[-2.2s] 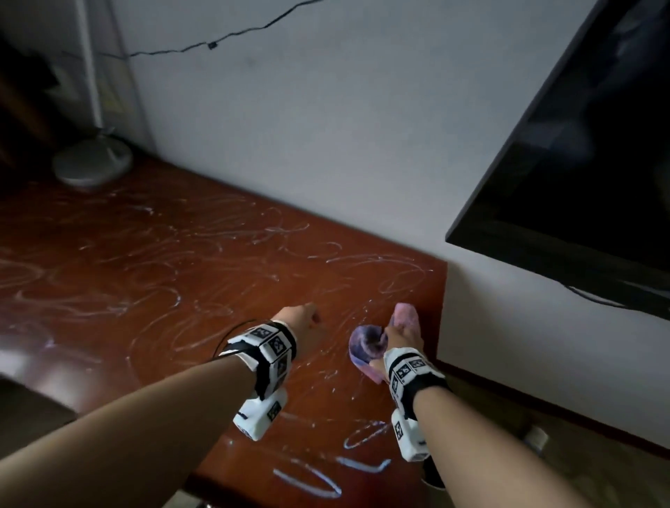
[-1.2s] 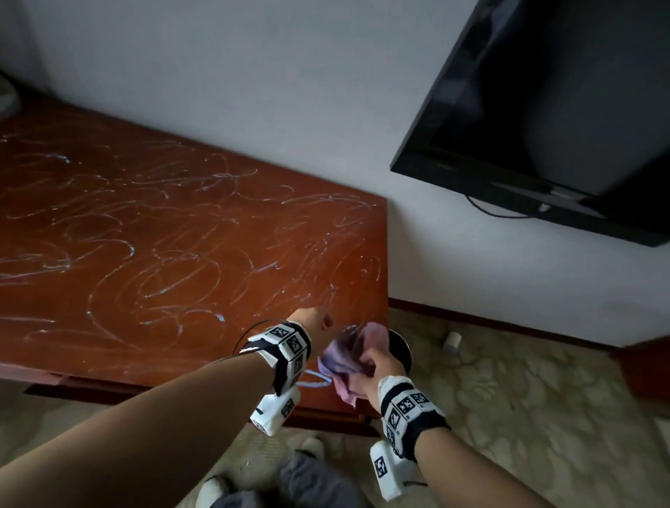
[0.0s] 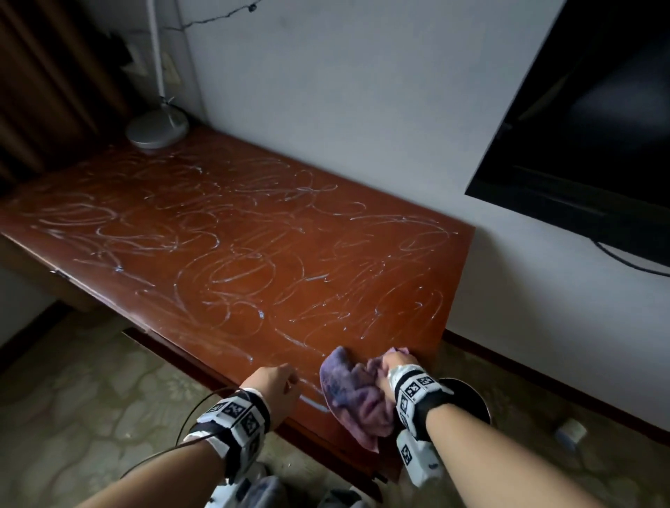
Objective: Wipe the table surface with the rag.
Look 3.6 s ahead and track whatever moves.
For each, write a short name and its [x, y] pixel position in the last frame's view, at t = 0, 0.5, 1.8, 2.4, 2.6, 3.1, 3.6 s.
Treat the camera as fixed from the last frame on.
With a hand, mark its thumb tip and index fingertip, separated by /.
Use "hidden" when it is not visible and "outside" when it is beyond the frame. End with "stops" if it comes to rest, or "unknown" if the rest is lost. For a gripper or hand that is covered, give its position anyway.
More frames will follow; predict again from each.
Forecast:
pink and purple rag: [361, 394] [356, 397] [284, 407] [322, 384] [344, 385] [353, 381] [352, 383]
left hand: [300, 382]/[296, 382] [286, 369]/[282, 369] [228, 379]/[227, 379] [322, 411]/[322, 370] [347, 405]/[344, 376] [349, 365]/[347, 368] [362, 370]/[347, 366]
right hand: [381, 376]/[384, 368] [352, 395]/[369, 366] [287, 400]/[313, 395] [354, 442]/[371, 446] [359, 449]/[371, 445] [360, 434]/[382, 422] [357, 434]/[379, 420]

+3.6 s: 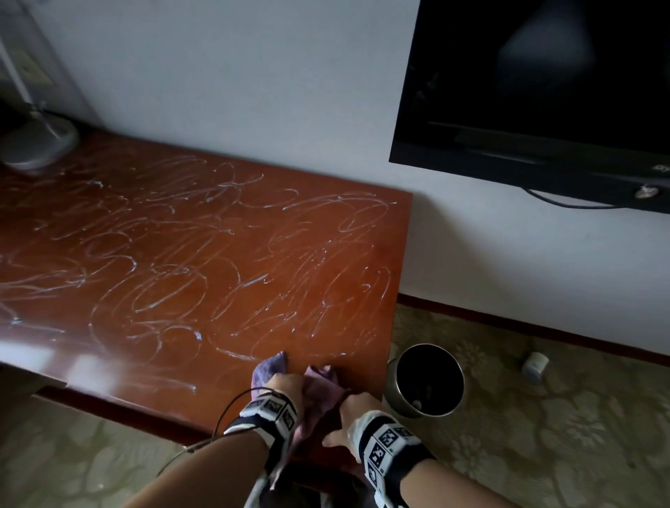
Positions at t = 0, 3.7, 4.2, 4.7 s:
pink and purple rag: [306, 390] hidden hidden [316, 345]

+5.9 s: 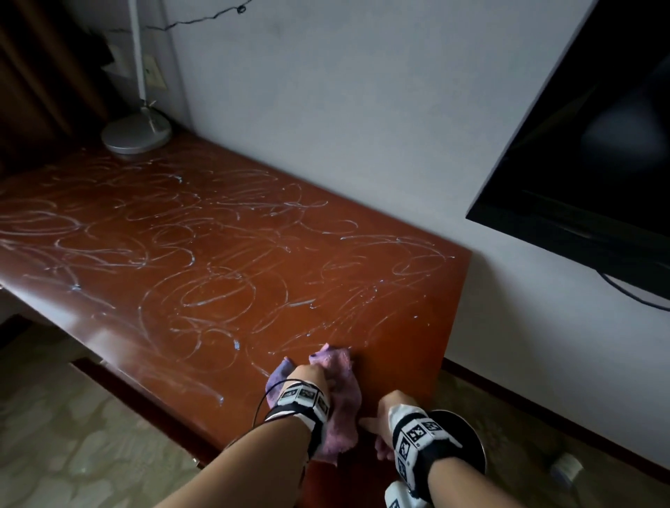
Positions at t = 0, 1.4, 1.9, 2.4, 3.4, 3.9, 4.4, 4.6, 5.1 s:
pink and purple rag: [327, 392] [301, 420] [324, 389] [333, 372] [362, 340] [362, 339] [364, 340] [365, 340] [383, 329]
left hand: [308, 355]/[332, 375] [309, 386]/[295, 398] [326, 346]/[324, 359] [336, 336]/[339, 353] [354, 356]/[358, 342] [370, 360]/[358, 361] unknown
right hand: [360, 420]/[377, 444] [353, 423]/[372, 430] [358, 417]/[377, 429] [363, 401]/[376, 420] [362, 395]/[374, 425] [363, 396]/[374, 426] [364, 395]/[374, 426] [365, 394]/[375, 424] [369, 392]/[381, 418]

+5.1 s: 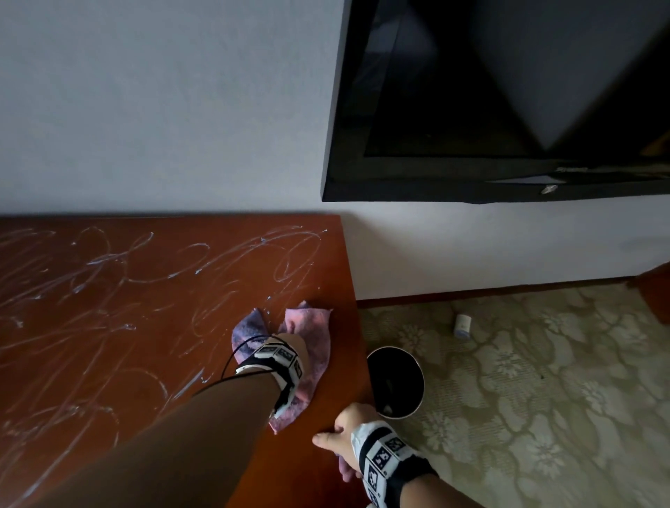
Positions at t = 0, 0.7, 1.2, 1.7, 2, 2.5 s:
pink and purple rag: [293, 346] [309, 309] [308, 311] [299, 300] [300, 315] [297, 308]
left hand: [296, 360]/[290, 348] [324, 324]/[312, 318] [325, 320]/[312, 316] [311, 312]/[301, 309] [311, 328]/[303, 321] [300, 319]/[295, 313]
right hand: [312, 435]/[337, 451] [310, 400]/[331, 416] [310, 399]/[330, 415] [310, 399]/[331, 415] [310, 395]/[329, 413] [311, 370]/[330, 374]

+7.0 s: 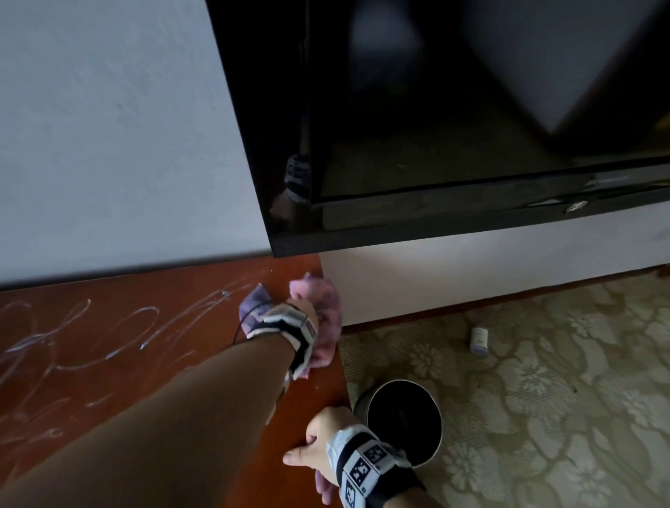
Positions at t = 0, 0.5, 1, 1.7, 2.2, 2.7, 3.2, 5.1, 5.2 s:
pink and purple rag: hidden [302, 367] [278, 329] [263, 290] [242, 310] [232, 356] [231, 354] hidden outside
right hand: [284, 453]/[314, 461] [282, 454]/[306, 459] [278, 457]/[311, 466] [286, 454]/[324, 456] [281, 456]/[309, 464] [277, 463]/[309, 471] [276, 464]/[309, 471] [287, 465]/[314, 474] [270, 488]/[296, 496]

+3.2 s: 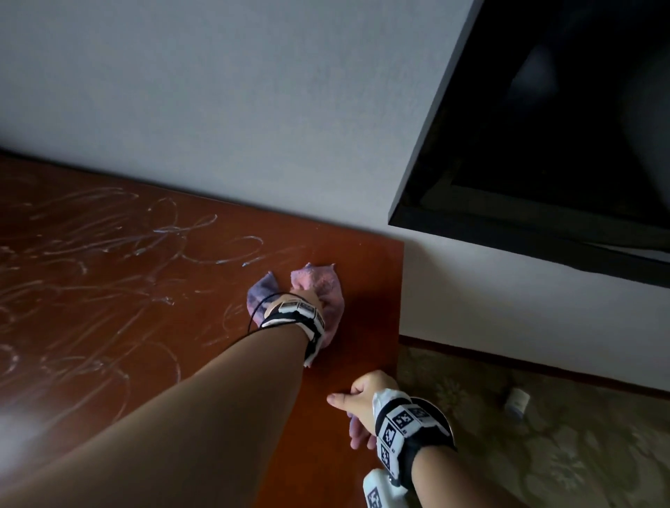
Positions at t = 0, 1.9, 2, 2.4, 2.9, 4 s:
pink and purple rag: [306, 300] hidden [224, 467] [182, 473] [149, 502] outside
right hand: [325, 395]/[347, 415] [329, 402]/[351, 419] [312, 413]/[332, 428] [271, 442]/[293, 452] [268, 446]/[292, 456] [267, 447]/[290, 460]

